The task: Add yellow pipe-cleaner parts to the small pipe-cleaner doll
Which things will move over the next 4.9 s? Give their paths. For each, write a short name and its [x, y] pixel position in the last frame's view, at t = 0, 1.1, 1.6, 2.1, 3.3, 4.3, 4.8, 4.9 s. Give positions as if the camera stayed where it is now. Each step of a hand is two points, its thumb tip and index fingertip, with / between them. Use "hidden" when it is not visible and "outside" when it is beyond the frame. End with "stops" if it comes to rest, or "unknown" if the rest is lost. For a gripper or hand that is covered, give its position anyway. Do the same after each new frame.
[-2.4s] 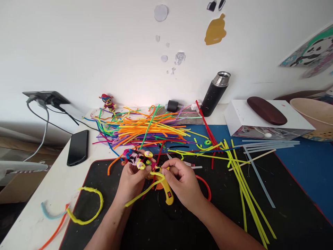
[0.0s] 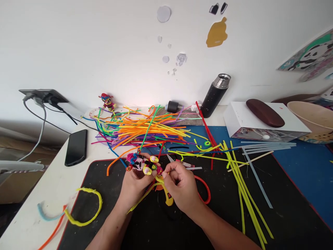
multicolored pipe-cleaner doll: [145, 165] [140, 170] [145, 174] [149, 179] [145, 189] [137, 173] [141, 163] [140, 163]
bent yellow pipe cleaner: [149, 190] [146, 201] hidden hidden hidden [151, 196] [149, 193] [147, 193]
left hand: [156, 169]/[151, 160] [159, 173]/[148, 162] [159, 175]/[154, 166] [161, 180]/[156, 170] [160, 185]/[154, 177] [156, 174]/[147, 165] [152, 168]/[145, 158] [151, 169]/[145, 158]

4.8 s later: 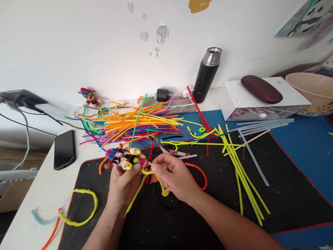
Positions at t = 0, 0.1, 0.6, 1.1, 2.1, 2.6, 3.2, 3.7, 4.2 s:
multicolored pipe-cleaner doll: [127, 158] [126, 159] [130, 158] [130, 160] [134, 157] [136, 156] [132, 153] [125, 153] [114, 149]
bent yellow pipe cleaner: [138, 189] [136, 189] [143, 191] [147, 191] [150, 191] [149, 191] [142, 188] [135, 186] [129, 182]
left hand: [140, 163]/[133, 153] [139, 163]/[133, 153] [142, 163]/[136, 153] [147, 165]/[138, 153] [145, 164]/[145, 157] [145, 163]/[146, 157] [138, 161]/[139, 149] [130, 158]/[131, 147] [123, 154]/[123, 150]
right hand: [150, 164]/[153, 169] [150, 164]/[153, 168] [149, 166]/[152, 167] [150, 164]/[157, 169] [149, 167]/[154, 171] [149, 165]/[155, 171] [153, 160]/[157, 166] [139, 160]/[146, 163] [131, 165]/[140, 168]

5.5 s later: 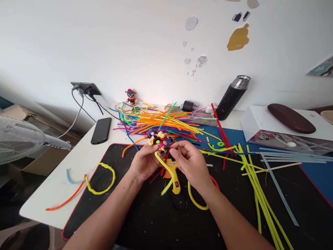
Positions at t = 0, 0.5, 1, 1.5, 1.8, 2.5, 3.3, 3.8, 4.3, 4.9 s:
multicolored pipe-cleaner doll: [158, 140] [162, 142] [160, 142] [164, 140] [162, 141] [168, 143] [173, 140] [173, 140] [171, 140] [166, 137]
bent yellow pipe cleaner: [171, 174] [172, 179] [172, 178] [176, 179] [169, 183] [172, 187] [160, 176] [162, 176] [162, 177] [160, 176]
left hand: [161, 146]/[164, 132] [164, 148]/[165, 143] [163, 149]/[161, 151] [165, 147]/[165, 149] [164, 149]/[162, 152] [165, 152]/[166, 151] [172, 158]/[170, 148] [171, 158]/[175, 140] [172, 158]/[173, 144] [168, 154]/[168, 140]
right hand: [171, 148]/[172, 151] [169, 150]/[171, 153] [167, 151]/[166, 156] [168, 150]/[168, 155] [166, 154]/[166, 158] [170, 150]/[172, 161] [174, 145]/[177, 157] [174, 146]/[173, 155] [173, 146]/[171, 156] [173, 146]/[175, 159]

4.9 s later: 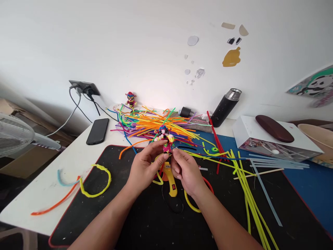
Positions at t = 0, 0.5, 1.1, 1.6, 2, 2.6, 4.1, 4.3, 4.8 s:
bent yellow pipe cleaner: [159, 178] [160, 177] [160, 176] [161, 175] [162, 177] [163, 180] [165, 178] stops
left hand: [168, 156]/[168, 143] [167, 153]/[166, 142] [165, 150]/[167, 141] [165, 149]/[165, 143] [168, 151]/[168, 147] [170, 156]/[169, 147] [167, 155]/[167, 146] stops
right hand: [173, 149]/[174, 161] [169, 153]/[168, 153] [170, 152]/[169, 156] [168, 156]/[169, 152] [171, 156]/[168, 154] [175, 156]/[172, 156] [173, 155]/[172, 155] [173, 155]/[172, 154] [175, 157]/[172, 155]

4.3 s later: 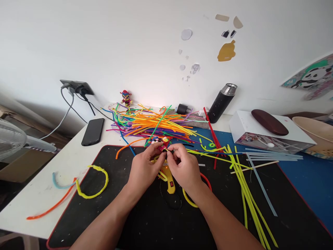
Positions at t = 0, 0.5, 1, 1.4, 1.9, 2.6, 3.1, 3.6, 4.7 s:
multicolored pipe-cleaner doll: [162, 144] [162, 144] [163, 145] [162, 144] [161, 144] [147, 136] [144, 134] [144, 135] [146, 135]
bent yellow pipe cleaner: [162, 176] [164, 176] [164, 176] [163, 176] [162, 176] [150, 169] [146, 171] stops
scissors with red and yellow handles: [203, 178] [203, 178] [203, 178] [203, 178] [203, 178] [203, 178] [203, 178] [188, 174] [187, 178]
left hand: [163, 153]/[164, 144] [164, 155]/[164, 145] [164, 156]/[165, 146] [164, 155]/[165, 144] [163, 155]/[164, 145] [148, 141]/[148, 134] [144, 141]/[144, 133] [143, 141]/[143, 134] [142, 138]/[146, 133]
right hand: [170, 153]/[168, 152] [172, 154]/[169, 153] [171, 156]/[169, 155] [170, 155]/[169, 154] [169, 154]/[168, 154] [168, 157]/[168, 162] [167, 177]/[169, 180] [190, 185]/[192, 181] [194, 184]/[191, 179]

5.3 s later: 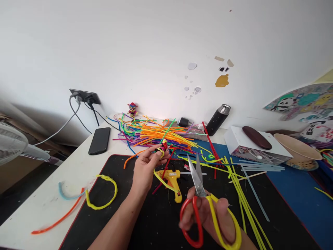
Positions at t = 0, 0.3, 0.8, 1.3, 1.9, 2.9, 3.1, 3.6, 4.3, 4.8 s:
bent yellow pipe cleaner: [161, 181] [163, 181] [166, 180] [167, 181] [167, 179] stops
scissors with red and yellow handles: [202, 197] [188, 202] [181, 192] [182, 191] [181, 191] stops
left hand: [162, 150]/[161, 147] [164, 151]/[162, 146] [166, 156]/[165, 149] [167, 158]/[165, 149] [167, 157]/[165, 149] stops
right hand: [222, 201]/[187, 201] [190, 198]/[174, 207] [173, 190]/[170, 201] [173, 189]/[172, 200] [172, 187]/[170, 198] [172, 186]/[171, 197] [171, 187]/[171, 198] [172, 186]/[171, 198] [170, 184]/[169, 194] [170, 185]/[172, 196]

